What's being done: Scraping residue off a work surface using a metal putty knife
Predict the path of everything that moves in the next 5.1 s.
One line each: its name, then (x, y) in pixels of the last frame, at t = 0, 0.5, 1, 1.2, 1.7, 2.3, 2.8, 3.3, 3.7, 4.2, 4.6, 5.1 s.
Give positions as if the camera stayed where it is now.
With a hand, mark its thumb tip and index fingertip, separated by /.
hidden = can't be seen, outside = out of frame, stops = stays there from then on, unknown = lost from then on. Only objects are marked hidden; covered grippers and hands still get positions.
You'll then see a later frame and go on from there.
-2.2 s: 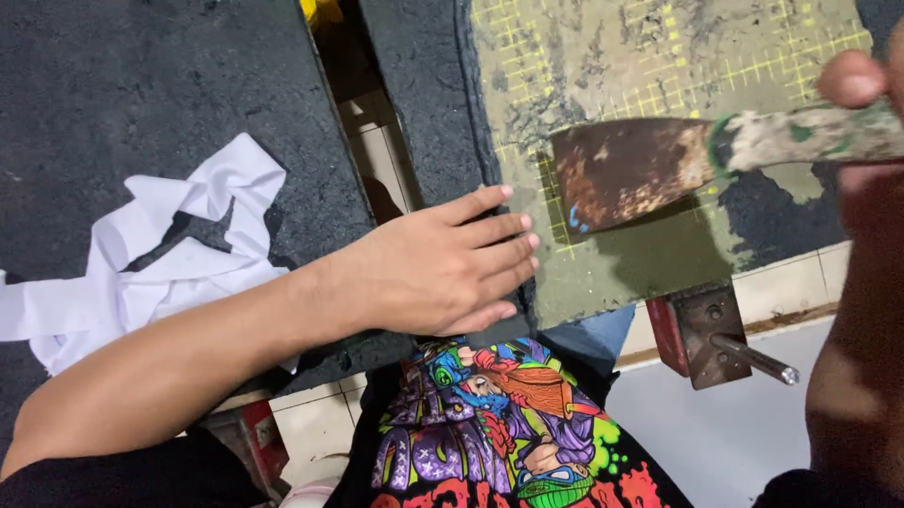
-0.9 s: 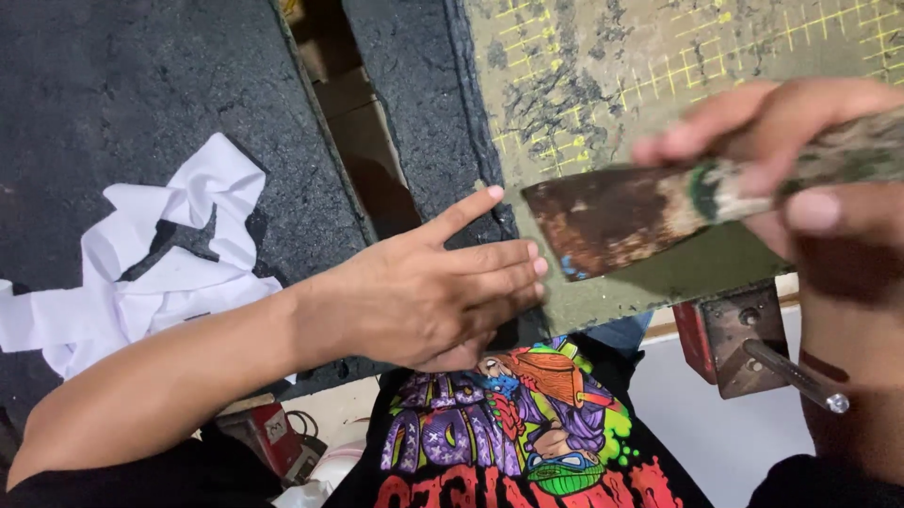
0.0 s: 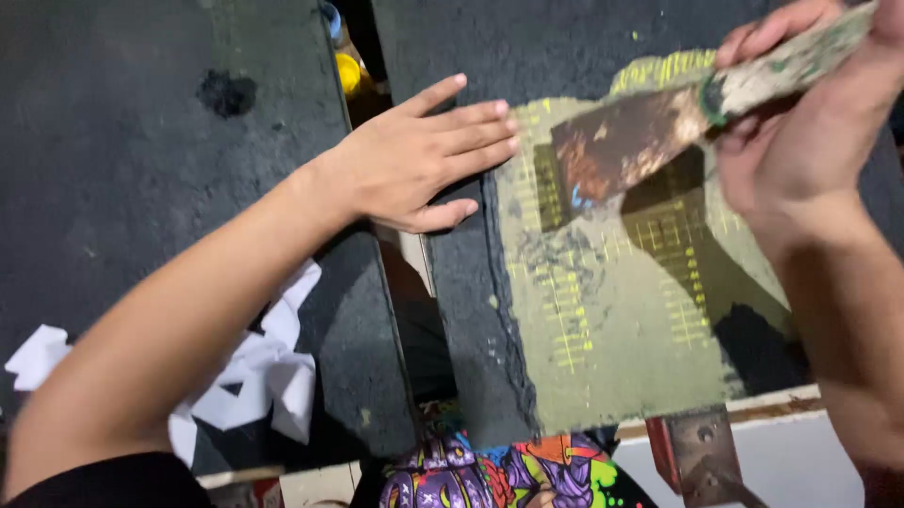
rusty putty knife with white and green handle: (713, 99) (641, 102) (652, 108) (636, 118) (640, 115) (639, 114) (630, 120) (639, 117) (638, 119) (630, 122) (631, 127) (648, 114)
left hand: (476, 208)/(518, 143) (485, 190)/(490, 141) (488, 179)/(484, 142) (484, 176)/(479, 146) (486, 165)/(470, 142) (487, 162)/(465, 144) (487, 155)/(489, 130) (486, 150)/(482, 135) (480, 148)/(481, 138) (478, 174)/(483, 139) (480, 161)/(483, 139) (481, 159)/(476, 140)
right hand: outside/(778, 45) (714, 50)/(671, 68) (722, 63)/(683, 83) (679, 91)/(670, 102) (693, 74)/(672, 87) (692, 75)/(671, 83) (680, 88)/(659, 94) (698, 75)/(679, 94) (695, 74)/(671, 90) (666, 92)/(654, 100) (676, 91)/(654, 98) (702, 74)/(680, 87)

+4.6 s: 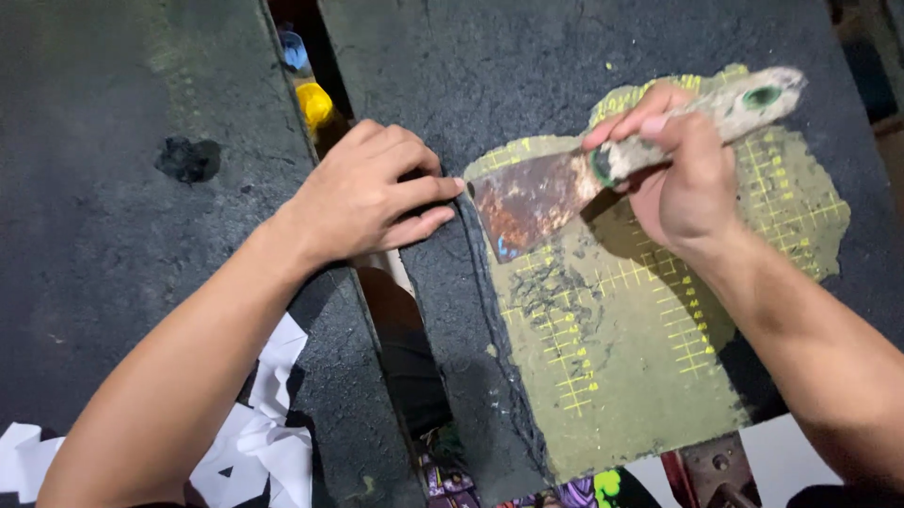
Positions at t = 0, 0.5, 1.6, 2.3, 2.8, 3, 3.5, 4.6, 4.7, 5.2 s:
rusty putty knife with white and green handle: (609, 165) (624, 150) (608, 165) (604, 163) (606, 176) (610, 156) (601, 172) (621, 166) (603, 173) (613, 184)
left hand: (457, 211)/(458, 189) (458, 209)/(451, 189) (453, 199)/(436, 191) (458, 271)/(471, 241) (458, 263)/(465, 242) (458, 262)/(462, 244) (457, 257)/(457, 244) (452, 260)/(453, 244) (452, 260)/(450, 243) (453, 267)/(460, 240)
right hand: (650, 127)/(629, 135) (675, 109)/(654, 122) (647, 130)/(623, 136) (651, 128)/(627, 137) (650, 145)/(623, 153) (658, 120)/(647, 132) (648, 144)/(633, 149) (678, 112)/(648, 135) (649, 139)/(629, 149) (650, 131)/(634, 157)

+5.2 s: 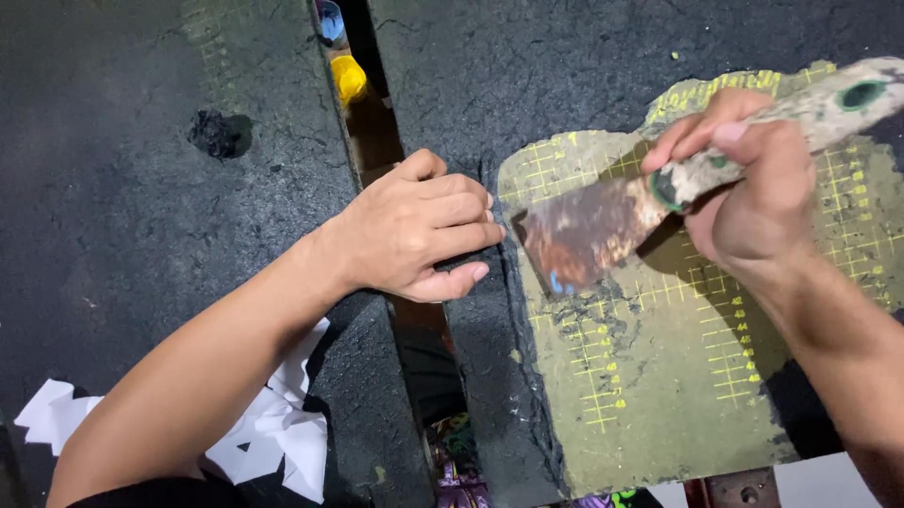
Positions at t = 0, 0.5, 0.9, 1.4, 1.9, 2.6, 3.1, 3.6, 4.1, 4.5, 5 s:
rusty putty knife with white and green handle: (670, 188) (657, 182) (655, 179) (657, 184) (660, 185) (661, 185) (655, 186) (651, 191) (646, 201) (654, 197) (647, 204)
left hand: (487, 264)/(495, 236) (483, 266)/(494, 238) (481, 262)/(493, 239) (478, 261)/(489, 240) (482, 262)/(488, 238) (469, 285)/(492, 240) (475, 290)/(508, 250) (477, 290)/(506, 255) (477, 280)/(503, 256) (473, 274)/(497, 255) (474, 270)/(497, 252)
right hand: (720, 131)/(698, 159) (715, 137)/(684, 152) (715, 129)/(681, 148) (701, 137)/(687, 153) (715, 139)/(685, 153) (711, 133)/(685, 152) (703, 147)/(674, 160) (711, 159)/(671, 162) (690, 183)/(668, 175) (710, 167)/(677, 169) (729, 189)/(681, 181)

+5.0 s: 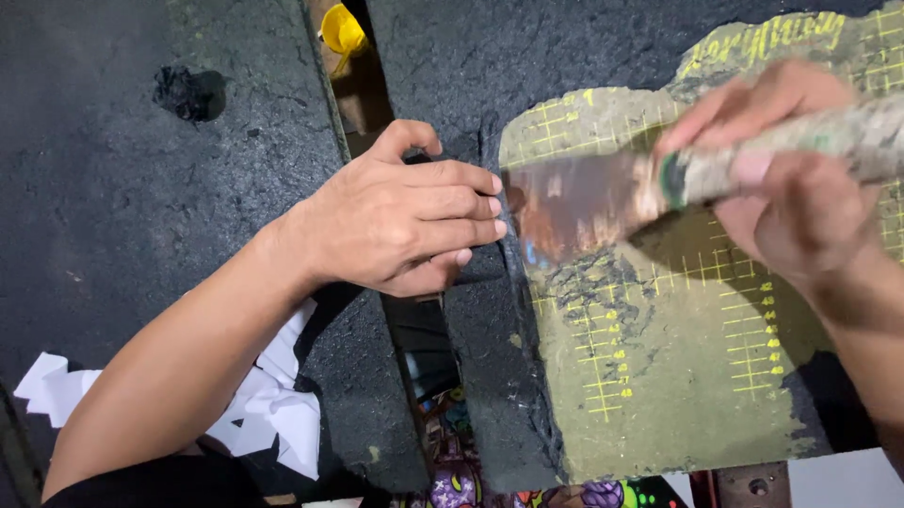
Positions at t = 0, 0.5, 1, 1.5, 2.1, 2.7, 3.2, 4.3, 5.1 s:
rusty putty knife with white and green handle: (678, 179) (678, 200) (714, 146) (675, 173) (677, 175) (689, 169) (677, 204) (690, 199) (692, 280)
left hand: (476, 251)/(502, 231) (475, 249)/(497, 233) (474, 250)/(496, 233) (476, 249)/(494, 234) (477, 247)/(493, 231) (478, 246)/(482, 233) (473, 246)/(481, 232) (483, 334)/(527, 295) (497, 328)/(515, 290)
right hand: (785, 163)/(722, 151) (733, 186)/(715, 171) (758, 121)/(741, 122) (745, 134)/(732, 133) (736, 124)/(736, 132) (769, 115)/(756, 133) (727, 151)/(723, 164) (769, 164)/(729, 163) (808, 276)/(722, 247)

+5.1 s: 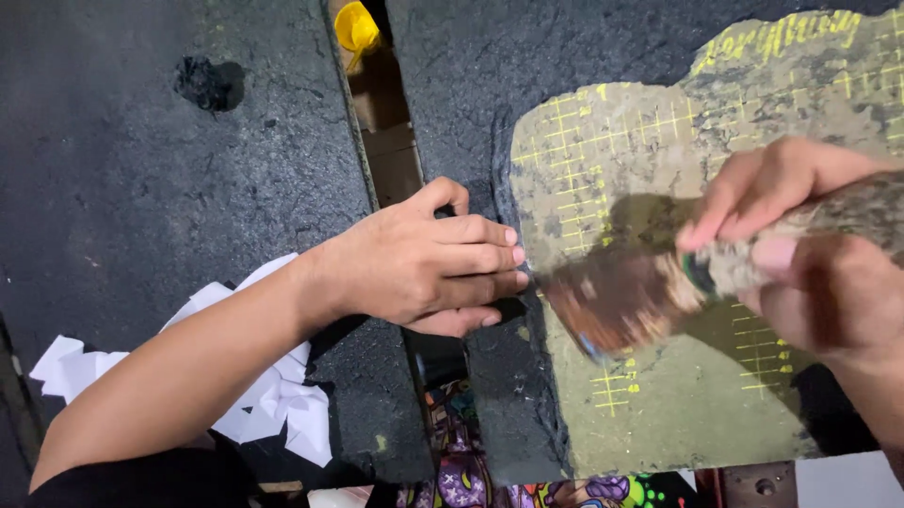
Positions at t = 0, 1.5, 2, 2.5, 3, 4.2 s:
rusty putty knife with white and green handle: (701, 272) (712, 174) (700, 207) (700, 166) (695, 207) (702, 167)
left hand: (504, 319)/(523, 282) (488, 271)/(517, 223) (489, 257)/(511, 223) (486, 255)/(505, 225) (483, 253)/(501, 227) (478, 247)/(489, 229)
right hand: (817, 266)/(731, 241) (811, 117)/(760, 133) (777, 139)/(740, 167) (798, 110)/(772, 131) (753, 153)/(734, 172) (817, 102)/(772, 138)

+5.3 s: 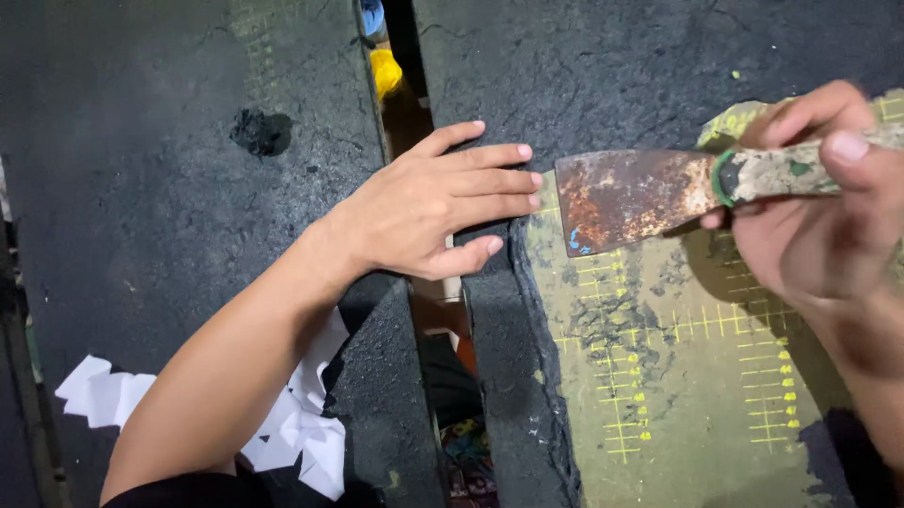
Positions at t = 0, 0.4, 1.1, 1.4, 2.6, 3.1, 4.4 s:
rusty putty knife with white and green handle: (730, 178) (714, 212) (696, 195) (705, 186) (714, 201) (708, 205) (684, 201)
left hand: (501, 242)/(537, 206) (508, 237)/(528, 209) (508, 228)/(522, 206) (504, 224)/(518, 208) (517, 257)/(534, 221) (506, 241)/(519, 221) (502, 242)/(503, 225)
right hand: (833, 138)/(778, 142) (812, 167)/(729, 178) (770, 149)/(733, 167) (790, 141)/(747, 157) (793, 160)/(731, 170) (789, 160)/(736, 170) (754, 161)/(709, 166)

